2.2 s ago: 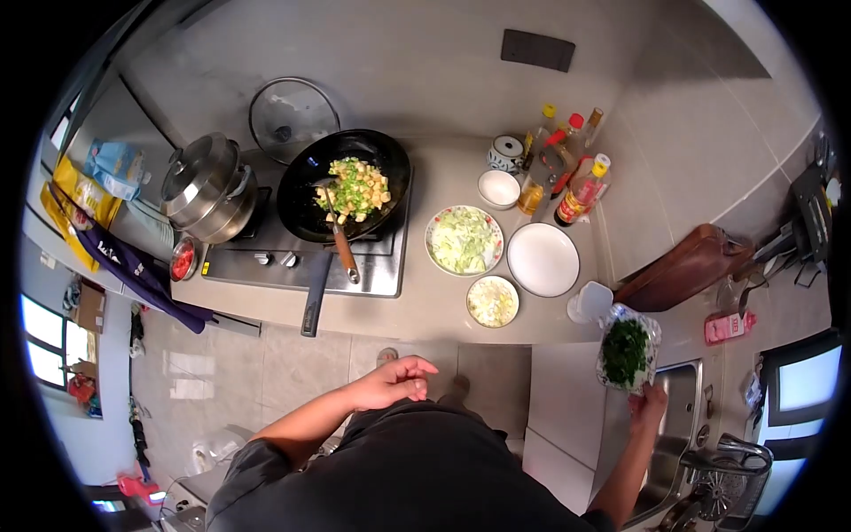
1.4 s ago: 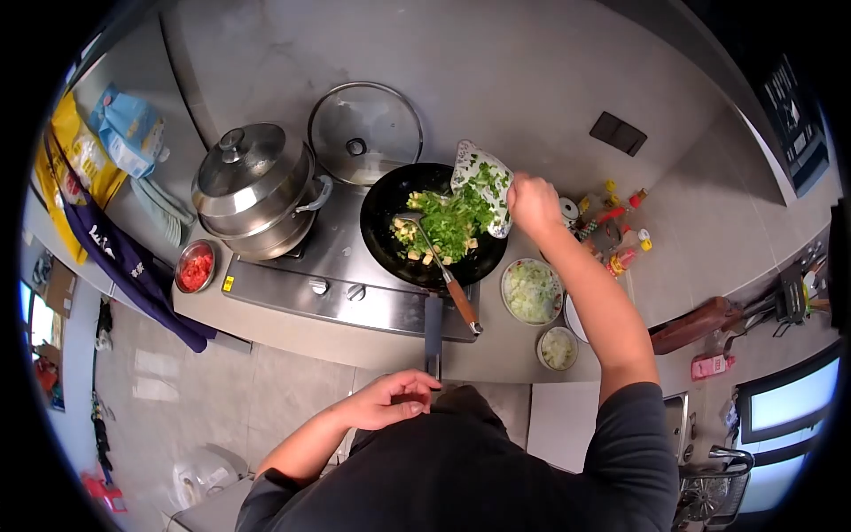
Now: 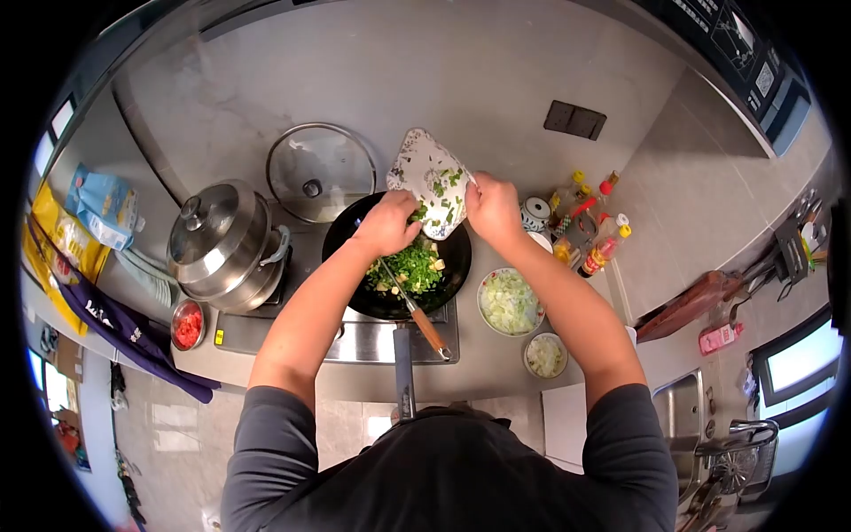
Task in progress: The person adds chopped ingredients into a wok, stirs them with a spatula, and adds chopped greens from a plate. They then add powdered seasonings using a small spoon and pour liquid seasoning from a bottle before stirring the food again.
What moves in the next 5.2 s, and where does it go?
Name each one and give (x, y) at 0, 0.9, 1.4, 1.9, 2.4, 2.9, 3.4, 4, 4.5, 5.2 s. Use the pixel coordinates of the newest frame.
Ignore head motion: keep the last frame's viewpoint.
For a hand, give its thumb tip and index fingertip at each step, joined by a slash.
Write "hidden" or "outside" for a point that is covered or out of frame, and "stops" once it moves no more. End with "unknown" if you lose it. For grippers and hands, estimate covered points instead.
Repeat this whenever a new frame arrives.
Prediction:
square floral plate: (428, 181) (437, 174) (448, 179) (460, 179) (467, 180) (462, 183) (447, 181) (441, 191) (458, 186) (493, 240)
left hand: (415, 223)/(417, 204) (451, 222)/(453, 197) (431, 227)/(434, 210) (429, 248)/(437, 220) (413, 226)/(403, 207) (433, 268)/(442, 235) (452, 238)/(456, 193) (443, 206)/(421, 163) (463, 248)/(479, 217) (412, 244)/(411, 239)
right hand: (471, 185)/(476, 191) (477, 189)/(481, 193) (485, 189)/(487, 192) (496, 186)/(497, 191) (503, 189)/(503, 193) (500, 190)/(499, 193) (489, 195)/(488, 196) (481, 201)/(478, 203) (491, 203)/(489, 205) (505, 248)/(499, 251)

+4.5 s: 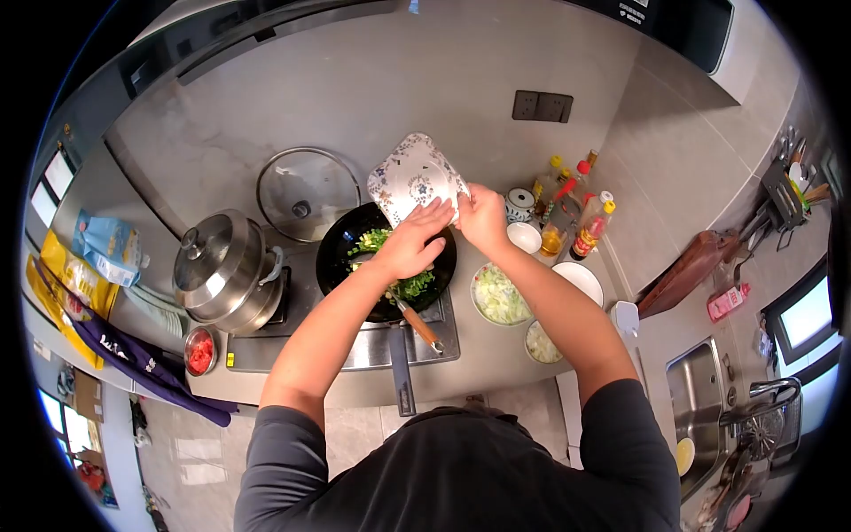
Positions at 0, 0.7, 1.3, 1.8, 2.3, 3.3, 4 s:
square floral plate: (418, 184) (457, 228) (640, 340) (674, 354) (688, 327) (679, 345) hidden
metal spatula with wooden handle: (402, 305) (402, 305) (402, 305) (402, 305) (402, 305) (401, 303) (448, 212)
left hand: (438, 242)/(450, 211) (390, 245)/(389, 240) (344, 314)/(360, 315) (366, 356)/(365, 348) (361, 398)/(361, 393) (402, 376)/(417, 379) (407, 376)/(416, 379)
right hand: (460, 197)/(460, 199) (481, 238)/(475, 242) (654, 377)/(650, 371) (676, 381)/(674, 379) (676, 353)/(678, 355) (427, 343)/(414, 311) (483, 203)/(485, 201)

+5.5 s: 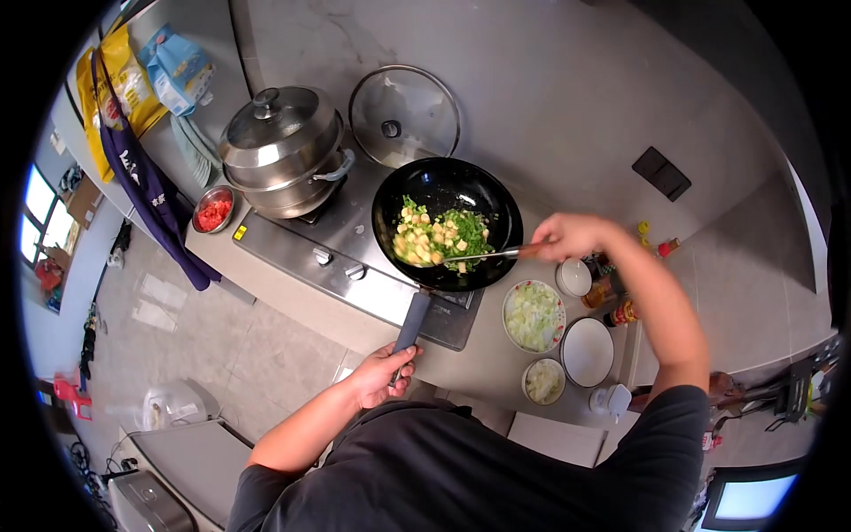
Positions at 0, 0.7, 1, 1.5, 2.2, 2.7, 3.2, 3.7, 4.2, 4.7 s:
metal spatula with wooden handle: (489, 255) (540, 235) (550, 213) (490, 198) (515, 193) (529, 198) (484, 238) (533, 229) (527, 219) (494, 213)
right hand: (540, 254)/(536, 252) (598, 252)/(593, 238) (593, 209)/(591, 204) (547, 207)/(534, 196) (564, 197)/(559, 194) (568, 194)/(566, 189) (523, 251)/(519, 247) (597, 242)/(591, 241) (567, 202)/(569, 195) (552, 223)/(538, 212)

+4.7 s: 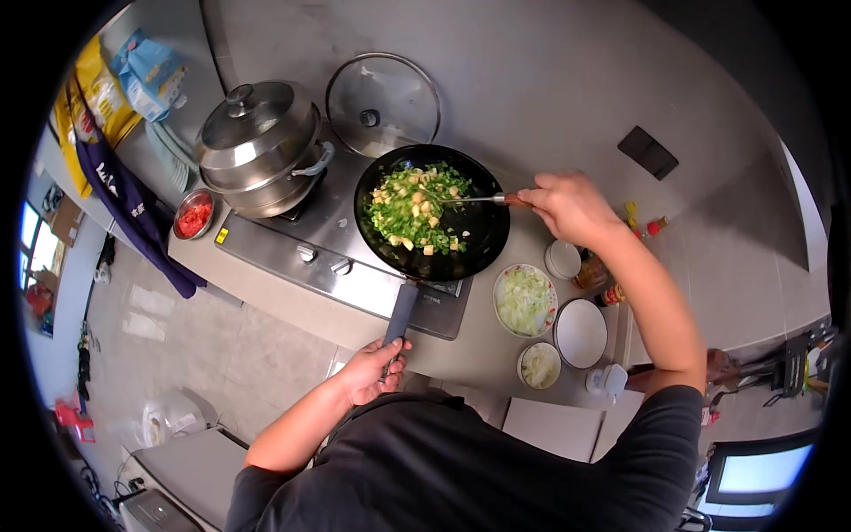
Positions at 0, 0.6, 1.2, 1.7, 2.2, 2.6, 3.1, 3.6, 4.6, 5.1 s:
metal spatula with wooden handle: (481, 199) (520, 218) (474, 238) (529, 229) (464, 244) (467, 229) (528, 206) (476, 190) (517, 236) (490, 230)
right hand: (542, 208)/(527, 196) (574, 192)/(562, 187) (530, 256)/(523, 260) (594, 237)/(589, 239) (512, 232)/(516, 230) (518, 246)/(512, 249) (587, 212)/(584, 209) (528, 202)/(524, 192) (565, 206)/(566, 208) (539, 250)/(525, 265)

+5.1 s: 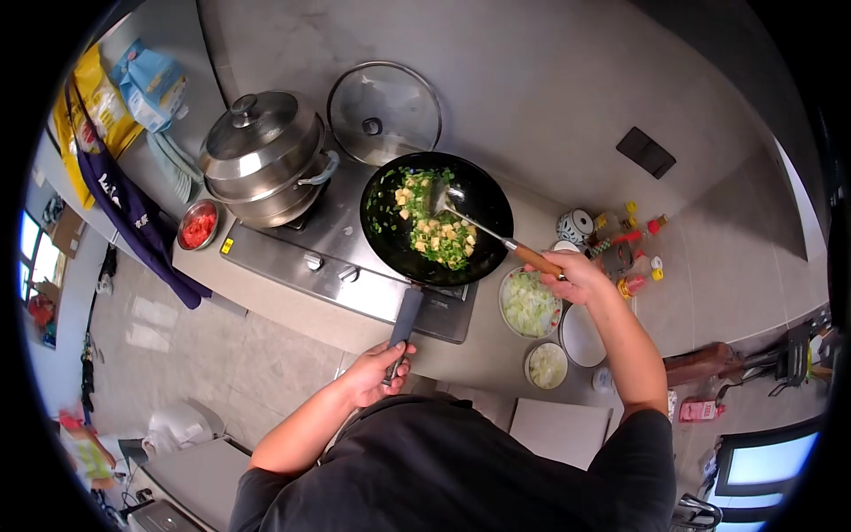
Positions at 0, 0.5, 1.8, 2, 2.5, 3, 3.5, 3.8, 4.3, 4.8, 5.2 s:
metal spatula with wooden handle: (495, 234) (534, 214) (498, 253) (499, 265) stops
small white spoon: hidden hidden (619, 395) (619, 395) (619, 395) (630, 395) (630, 389) (627, 388) (627, 393) (633, 409) (638, 388)
seasoning container with white flip lid: (604, 380) (604, 380) (604, 380) (604, 380) (604, 380) (612, 376) (614, 376) (617, 377) (623, 379) stops
left hand: (400, 342)/(412, 352) (355, 282)/(344, 276) (344, 304)/(341, 293) (347, 346)/(347, 344) (538, 426)/(545, 411) (617, 391)/(636, 372) (630, 377)/(624, 370) (630, 378)/(624, 370) (630, 377)/(627, 368) (629, 376)/(629, 367) (584, 413)/(586, 405)
right hand: (544, 252)/(530, 267) (584, 236)/(587, 235) (518, 311)/(536, 288) (553, 356)/(567, 341) (618, 395)/(622, 400) (631, 398)/(632, 398) (631, 395)/(631, 392) (629, 394)/(628, 392) (631, 401)/(631, 397) (642, 422)/(643, 419) (655, 402)/(655, 397)

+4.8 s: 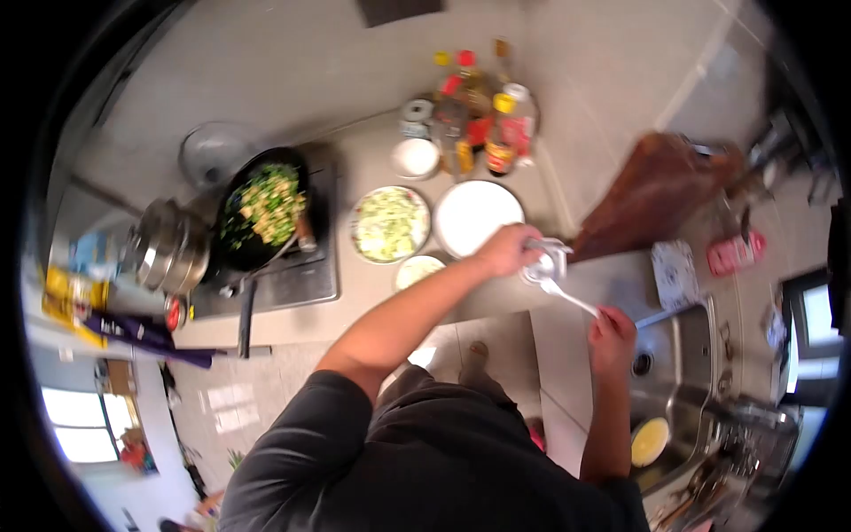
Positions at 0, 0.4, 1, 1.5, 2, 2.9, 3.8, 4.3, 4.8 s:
small white spoon: (572, 298) (497, 274) (246, 170) (249, 192) (277, 190) (600, 288) (557, 268) (569, 277) (575, 266)
seasoning container with white flip lid: (545, 258) (525, 263) (525, 263) (525, 263) (525, 263) (555, 264) (554, 261) (553, 259) (539, 263)
left hand: (538, 253)/(537, 240) (447, 333)/(453, 320) (294, 397)/(302, 391) (317, 380)/(323, 372) (365, 379)/(368, 369) (546, 267)/(546, 251) unknown
right hand: (598, 313)/(597, 308) (541, 288)/(538, 278) (259, 162)/(258, 158) (265, 183)/(261, 178) (311, 189)/(307, 182) (615, 311)/(615, 303) (566, 271)/(564, 269) (591, 286)/(588, 282) (613, 287)/(609, 276)

